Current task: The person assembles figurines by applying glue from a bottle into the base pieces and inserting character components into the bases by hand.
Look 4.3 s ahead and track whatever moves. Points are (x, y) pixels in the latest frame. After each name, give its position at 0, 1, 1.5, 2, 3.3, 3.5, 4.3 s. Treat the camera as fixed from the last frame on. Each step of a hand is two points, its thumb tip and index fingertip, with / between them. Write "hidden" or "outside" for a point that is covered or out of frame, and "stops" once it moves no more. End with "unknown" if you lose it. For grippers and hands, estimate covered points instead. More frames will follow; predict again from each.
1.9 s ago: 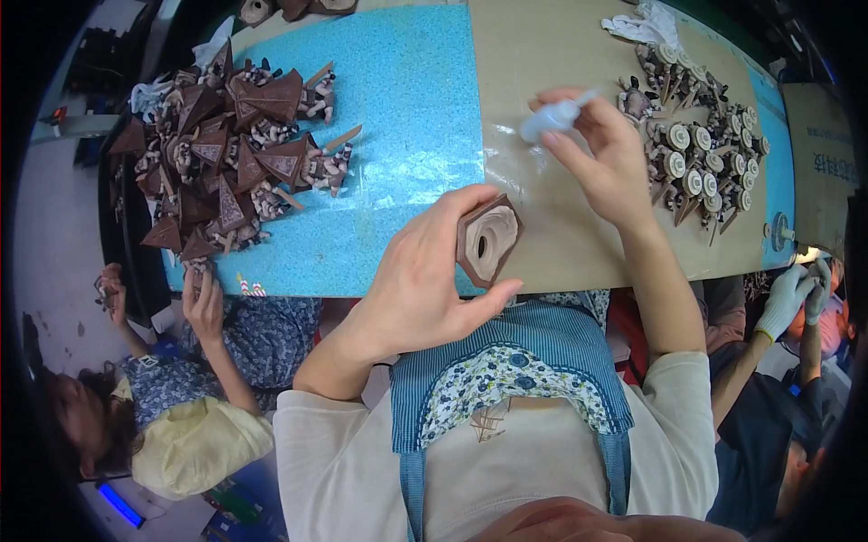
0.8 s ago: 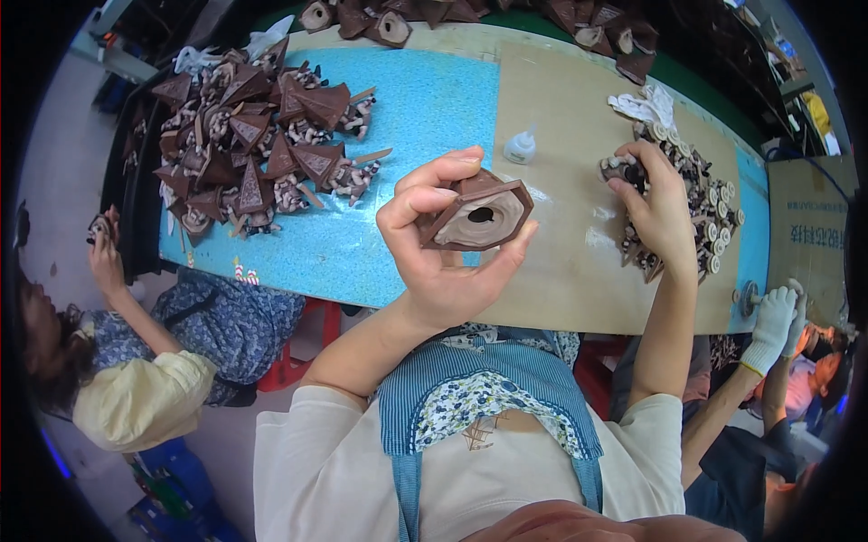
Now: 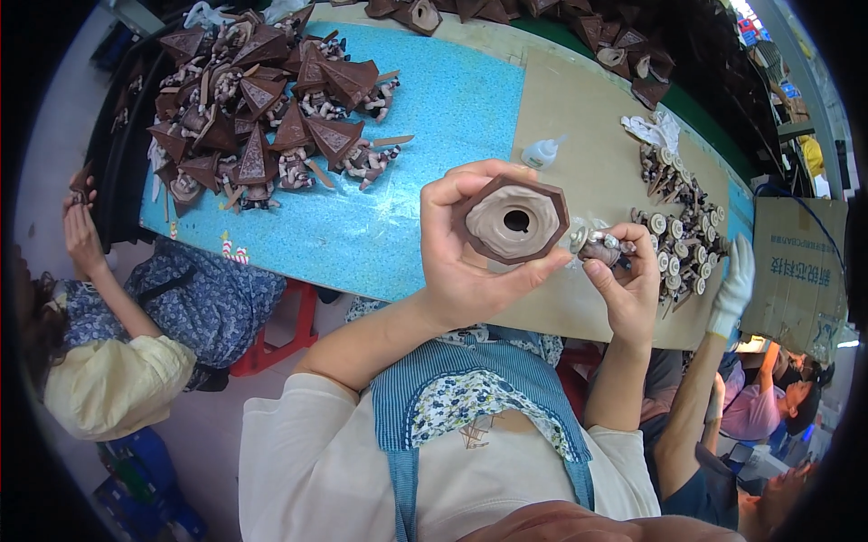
small plastic glue bottle: (541, 153) (541, 153) (541, 153) (541, 153) (541, 153) (541, 153) (577, 180)
brown pyramid base: (514, 220) (533, 248) (523, 275) (558, 299) (557, 301) (519, 258) (401, 94)
small warrior figurine: (599, 245) (614, 283) (586, 301) (615, 309) (571, 298) (553, 251) (432, 106)
left hand: (560, 267)/(490, 179) (539, 302)/(540, 213) (561, 320)/(545, 263) (561, 363)/(575, 266) (546, 349)/(583, 297) (524, 303)/(533, 229) (424, 9)/outside
right hand: (586, 265)/(608, 235) (600, 301)/(617, 264) (566, 313)/(590, 288) (592, 322)/(613, 295) (596, 307)/(579, 309) (602, 265)/(593, 232) (561, 191)/(567, 164)

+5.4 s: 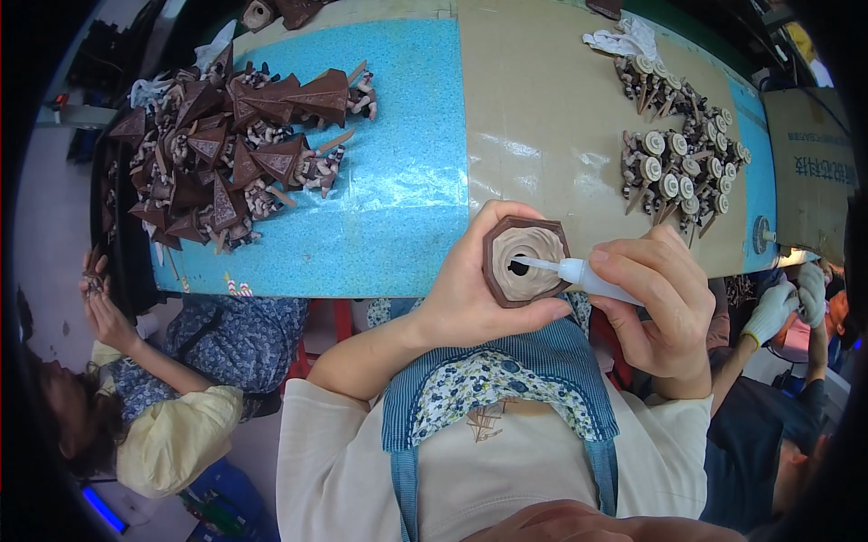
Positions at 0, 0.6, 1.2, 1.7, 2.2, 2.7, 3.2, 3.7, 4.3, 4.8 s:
small plastic glue bottle: (597, 278) (622, 237) (506, 93) stops
brown pyramid base: (525, 262) (512, 253) (454, 179) (478, 185) (460, 194) (475, 238) (473, 239) (514, 254) (546, 274) (545, 287)
small warrior figurine: hidden hidden (638, 74) (625, 85) (566, 177) (552, 231) (567, 255) (596, 256) (552, 303) (542, 310)
left hand: (561, 316)/(542, 217) (550, 307)/(522, 216) (485, 225)/(429, 132) (530, 216)/(440, 158) (506, 254)/(428, 159) (528, 267)/(491, 196) (534, 259)/(501, 220) (544, 305)/(528, 213) (562, 323)/(561, 237) (571, 348)/(576, 260)
right hand: (596, 299)/(601, 261) (614, 256)/(627, 215) (512, 110)/(504, 72) (631, 92)/(631, 64) (559, 186)/(567, 150) (550, 236)/(547, 193) (538, 263)/(564, 239) (576, 275)/(587, 240) (576, 313)/(569, 285) (573, 320)/(565, 295)

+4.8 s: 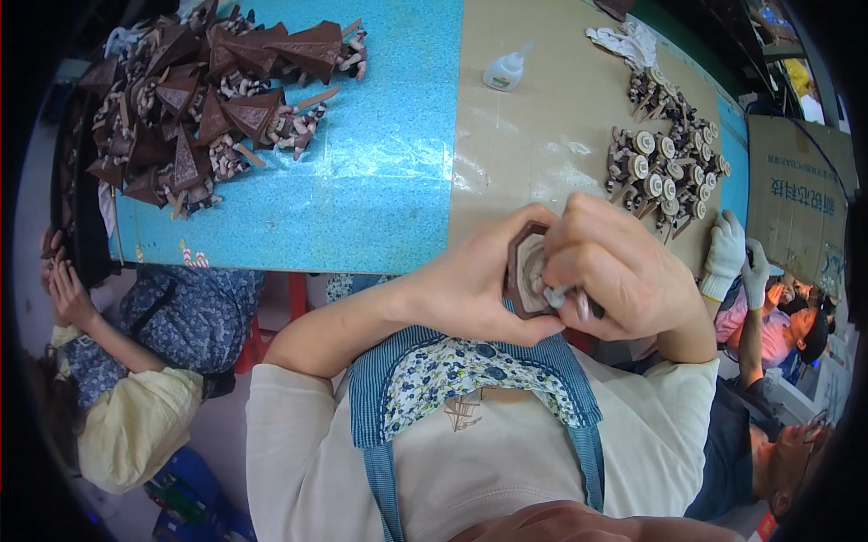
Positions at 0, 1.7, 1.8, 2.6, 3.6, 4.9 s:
small plastic glue bottle: (505, 72) (617, 131) (620, 136) (594, 267) (541, 93) (531, 85)
brown pyramid base: (533, 271) (275, 11) stops
brown pyramid base: hidden (471, 107) (469, 124) (504, 241) (467, 199) (497, 173)
small warrior figurine: (567, 293) outside stops
left hand: (559, 335)/(568, 245) (455, 98)/(459, 72) (460, 135)/(462, 104) (541, 301)/(510, 197) (470, 246)/(476, 143) (534, 237)/(471, 127)
right hand: (565, 307)/(564, 280) (599, 134)/(598, 92) (603, 143)/(604, 97) (581, 284)/(601, 248) (529, 110)/(536, 79) (615, 166)/(651, 141)

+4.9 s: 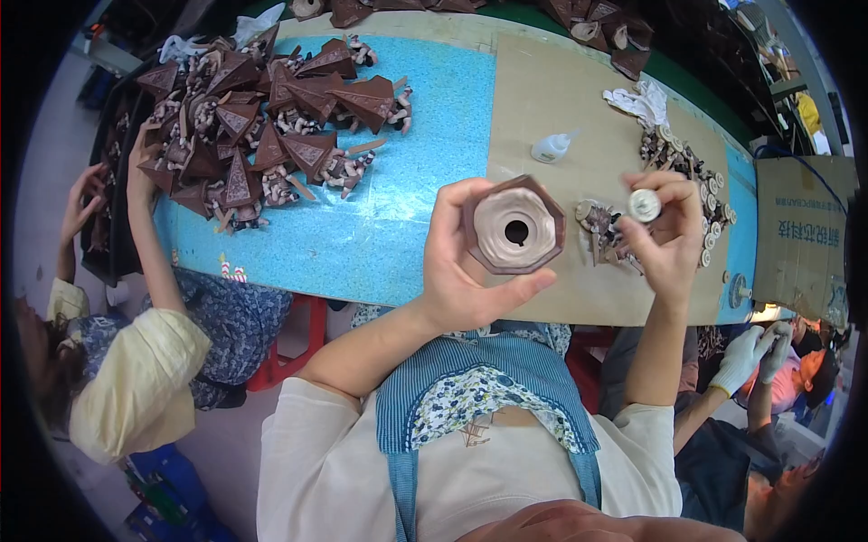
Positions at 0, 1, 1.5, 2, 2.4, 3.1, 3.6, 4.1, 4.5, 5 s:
small plastic glue bottle: (551, 148) (551, 148) (551, 148) (551, 148) (551, 148) (551, 148) (544, 151) (552, 204) (550, 221) (601, 224)
brown pyramid base: (515, 228) (490, 265) (538, 292) (543, 304) (535, 294) (386, 144) (370, 151) (373, 148) stops
small warrior figurine: (646, 209) (559, 293) (587, 303) (570, 327) (566, 285) (417, 148) (409, 149) (413, 148) stops
left hand: (544, 282)/(496, 188) (538, 307)/(510, 242) (550, 342)/(557, 262) (552, 349)/(563, 272) (557, 354)/(565, 269) (409, 176)/(387, 118) (421, 181)/(383, 121) (486, 112)/(489, 62) outside (504, 230)/(494, 222)
right hand: (619, 221)/(652, 198) (552, 304)/(577, 271) (570, 312)/(585, 288) (565, 338)/(572, 309) (564, 312)/(562, 267) (546, 173)/(576, 126) (532, 155)/(539, 132) (533, 214)/(556, 189) (526, 231)/(550, 205) (584, 228)/(604, 195)

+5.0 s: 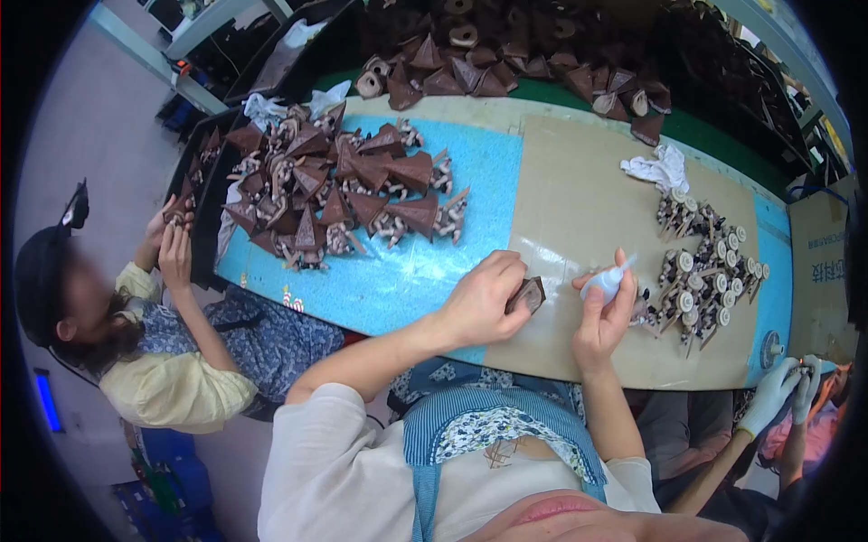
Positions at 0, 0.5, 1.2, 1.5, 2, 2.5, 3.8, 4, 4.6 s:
small plastic glue bottle: (605, 283) (586, 324) (563, 344) (562, 343) (613, 273) (595, 220) stops
brown pyramid base: (526, 294) (508, 323) (520, 337) (520, 337) (507, 327) (495, 288) (489, 289) (495, 314) (503, 331)
small warrior figurine: (614, 285) (614, 285) (614, 285) (614, 285) (614, 285) (614, 285) (588, 326) (567, 346) (571, 340)
left hand: (521, 289)/(510, 281) (525, 360)/(526, 299) (535, 384)/(540, 312) (534, 384)/(539, 314) (519, 367)/(517, 304) (498, 320)/(491, 253) (519, 339)/(503, 270) (539, 353)/(524, 306) (546, 359)/(534, 312)
right hand: (592, 288)/(614, 258) (579, 341)/(596, 310) (565, 363)/(574, 339) (563, 363)/(573, 341) (613, 286)/(627, 253) (605, 235)/(613, 212) (554, 332)/(573, 308) (542, 348)/(556, 328) (561, 344)/(563, 325)

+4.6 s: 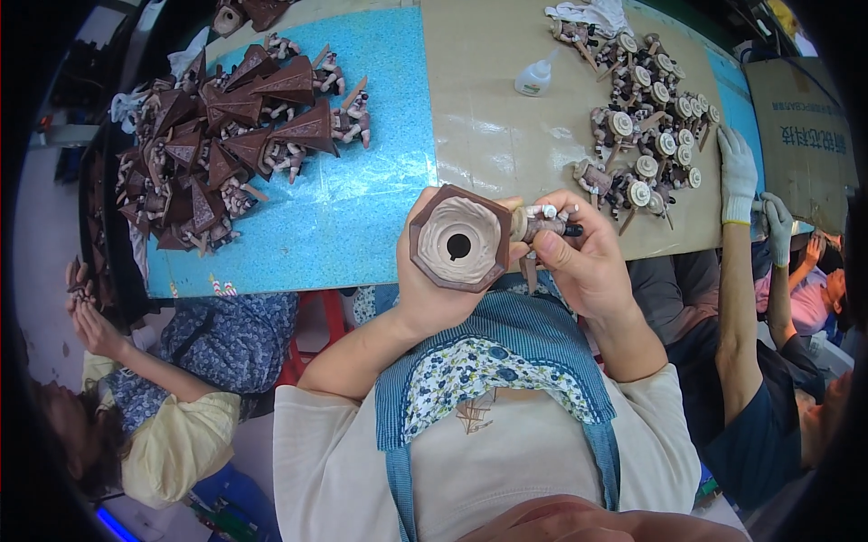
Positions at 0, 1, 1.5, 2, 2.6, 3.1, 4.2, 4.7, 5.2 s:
small plastic glue bottle: (534, 79) (534, 79) (534, 79) (534, 79) (534, 79) (534, 79) (592, 136) (598, 169) (576, 221)
brown pyramid base: (460, 240) (509, 236) (522, 252) (518, 257) (493, 249) (181, 107) (195, 124) stops
brown pyramid base: hidden hidden hidden hidden hidden hidden (479, 136) (475, 166) (472, 219)
small warrior figurine: (542, 225) (554, 248) (540, 283) (540, 279) (518, 237) (204, 85) (200, 98) stops
left hand: (524, 259)/(492, 206) (539, 291)/(515, 201) (540, 299)/(526, 214) (539, 308)/(539, 226) (496, 301)/(536, 218) (204, 102)/(178, 83) (439, 121)/(444, 112) (493, 182)/(467, 159) (502, 271)/(483, 179)
right hand: (538, 238)/(532, 212) (546, 263)/(546, 234) (547, 293)/(538, 266) (539, 285)/(531, 258) (548, 252)/(516, 251) (546, 113)/(575, 59) (596, 134)/(594, 109) (595, 168)/(590, 131) (566, 239)/(576, 196)

